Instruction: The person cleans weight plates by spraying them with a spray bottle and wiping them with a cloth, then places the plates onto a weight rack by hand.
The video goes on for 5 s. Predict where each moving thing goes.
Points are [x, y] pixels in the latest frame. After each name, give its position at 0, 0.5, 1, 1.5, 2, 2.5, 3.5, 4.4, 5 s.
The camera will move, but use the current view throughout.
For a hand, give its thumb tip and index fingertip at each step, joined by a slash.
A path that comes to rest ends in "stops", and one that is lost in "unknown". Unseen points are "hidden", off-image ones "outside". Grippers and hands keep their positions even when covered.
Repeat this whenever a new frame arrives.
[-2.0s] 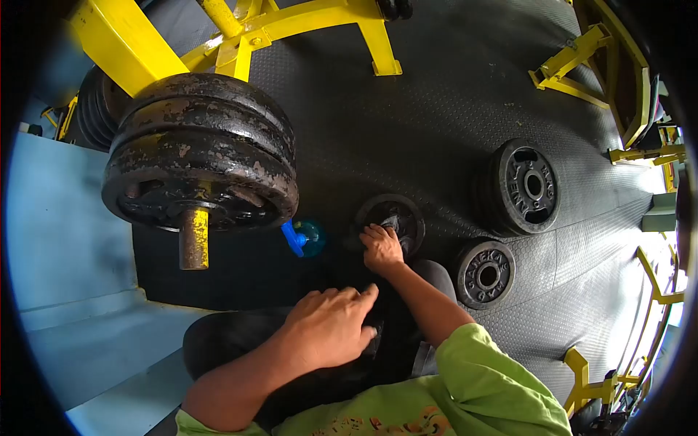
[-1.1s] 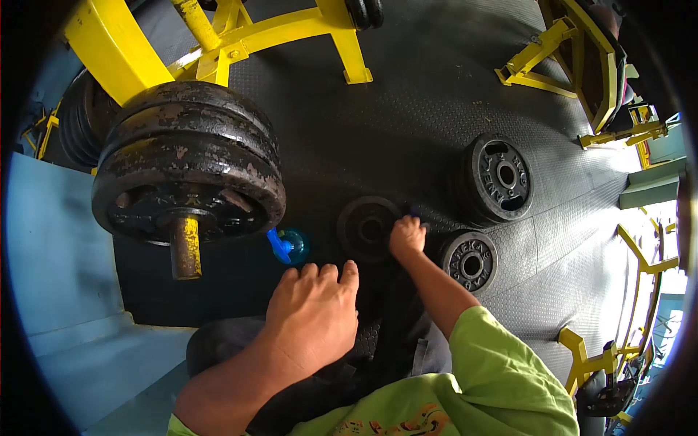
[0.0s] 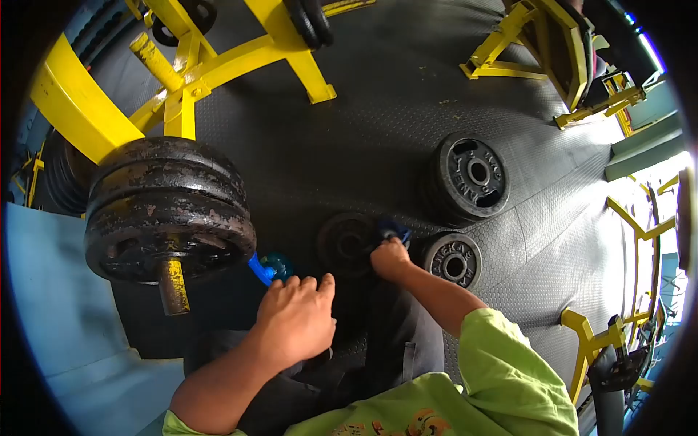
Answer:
small black weight plate: [349, 244] [351, 241] [372, 247] [330, 266] [340, 262] [341, 267] [349, 265] [373, 283] [342, 340]
dark gray and blue cloth: [392, 231] [405, 274] [423, 265] [346, 243] [350, 252] [348, 239] [364, 218] [375, 277] [378, 335]
left hand: [329, 321]/[324, 279] [352, 279]/[355, 252] [370, 274]/[361, 249] [301, 241]/[326, 249] [325, 237]/[336, 244] [327, 232]/[331, 243] [327, 234]/[330, 241] [367, 246]/[372, 236] [293, 250]/[369, 256]
right hand: [378, 264]/[381, 263] [424, 270]/[425, 258] [436, 261]/[436, 252] [344, 257]/[346, 244] [350, 264]/[352, 261] [348, 250]/[349, 251] [365, 230]/[367, 228] [381, 247]/[356, 249] [373, 393]/[381, 349]

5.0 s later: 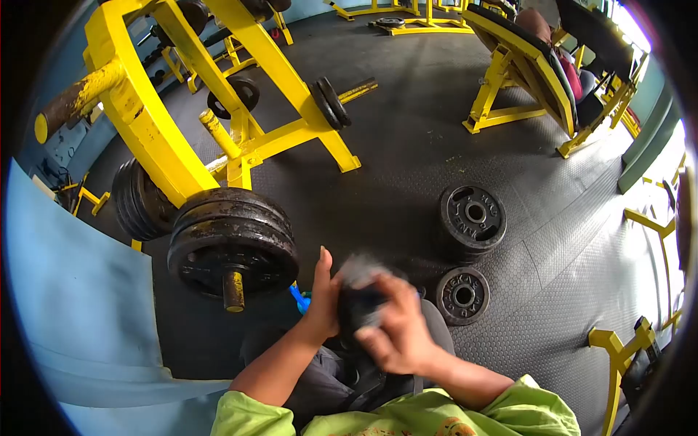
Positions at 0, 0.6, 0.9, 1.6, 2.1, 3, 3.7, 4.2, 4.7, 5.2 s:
small black weight plate: [351, 316] [365, 311] [394, 310] [427, 243] [425, 250] [407, 55] [380, 66] [359, 80] [355, 84] [349, 86]
dark gray and blue cloth: [363, 286] [372, 260] [458, 288] [465, 303] stops
left hand: [321, 249]/[367, 256] [370, 284]/[380, 273] [403, 310]/[388, 269] [423, 279]/[411, 258] [439, 278]/[428, 257] [388, 68]/[376, 75] [371, 67]/[365, 76] [347, 79]/[336, 76] [343, 79]/[334, 83] [336, 83]/[328, 87]
right hand: [363, 333]/[365, 295] [369, 276]/[370, 259] [466, 280]/[462, 285] [456, 319]/[477, 304] [408, 302]/[372, 301] [421, 102]/[415, 115] [389, 94]/[384, 109] [365, 106]/[359, 125] [362, 110]/[355, 126] [357, 113]/[350, 129]

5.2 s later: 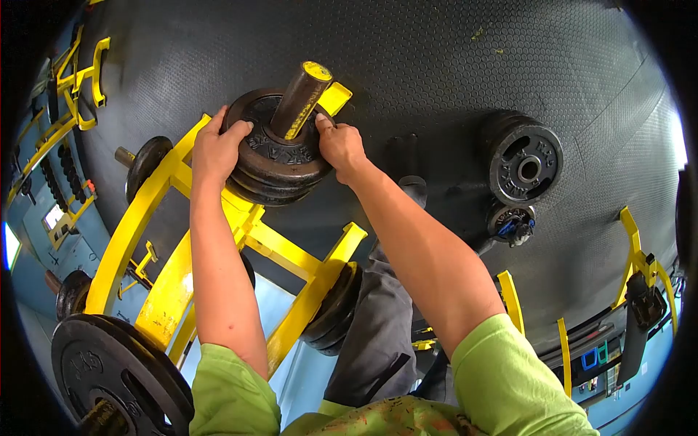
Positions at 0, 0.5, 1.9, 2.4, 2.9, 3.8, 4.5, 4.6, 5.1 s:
dark gray and blue cloth: [515, 227] [515, 227] [483, 254] [481, 282] [517, 272] [524, 225] [520, 237] [501, 257] [505, 296]
blue spray bottle: hidden hidden [391, 250] [473, 275] [501, 269] [426, 227] stops
left hand: [244, 123]/[229, 110] [463, 266]/[451, 233] [394, 246]/[377, 243] [478, 268]/[481, 257] [507, 266]/[509, 254] [433, 239]/[412, 228] [476, 274]/[476, 263] [487, 268]/[490, 259] [501, 234]/[509, 227]
right hand: [319, 116]/[326, 132] [470, 218]/[462, 217] [489, 262]/[490, 257] [484, 286]/[489, 280] [522, 276]/[527, 272] [504, 219]/[504, 214] [501, 246]/[503, 242] [514, 257]/[513, 253] [517, 293]/[510, 288]

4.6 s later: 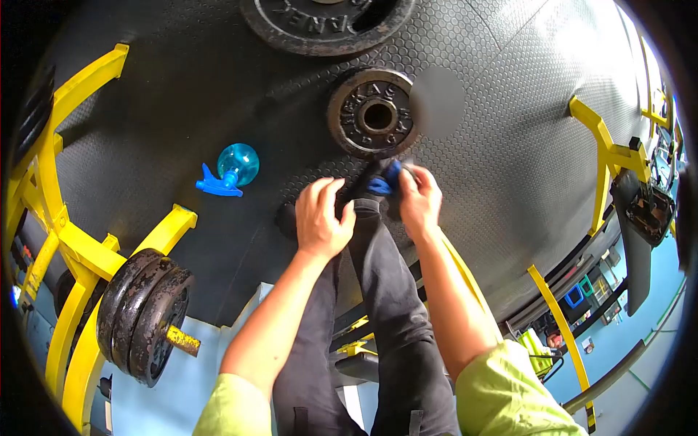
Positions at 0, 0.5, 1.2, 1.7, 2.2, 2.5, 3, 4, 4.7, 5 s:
small black weight plate: [376, 114] [377, 112] [301, 358] [212, 424] outside hidden hidden hidden hidden hidden
dark gray and blue cloth: [380, 181] [403, 248] [307, 258] [221, 414] outside outside hidden hidden hidden hidden
left hand: [348, 205]/[340, 181] [369, 145]/[378, 126] [302, 358]/[312, 335] [220, 419]/[229, 401] outside unknown
right hand: [403, 172]/[402, 167] [429, 236]/[411, 229] [306, 278]/[294, 265] [228, 434]/[217, 405] outside outside unknown

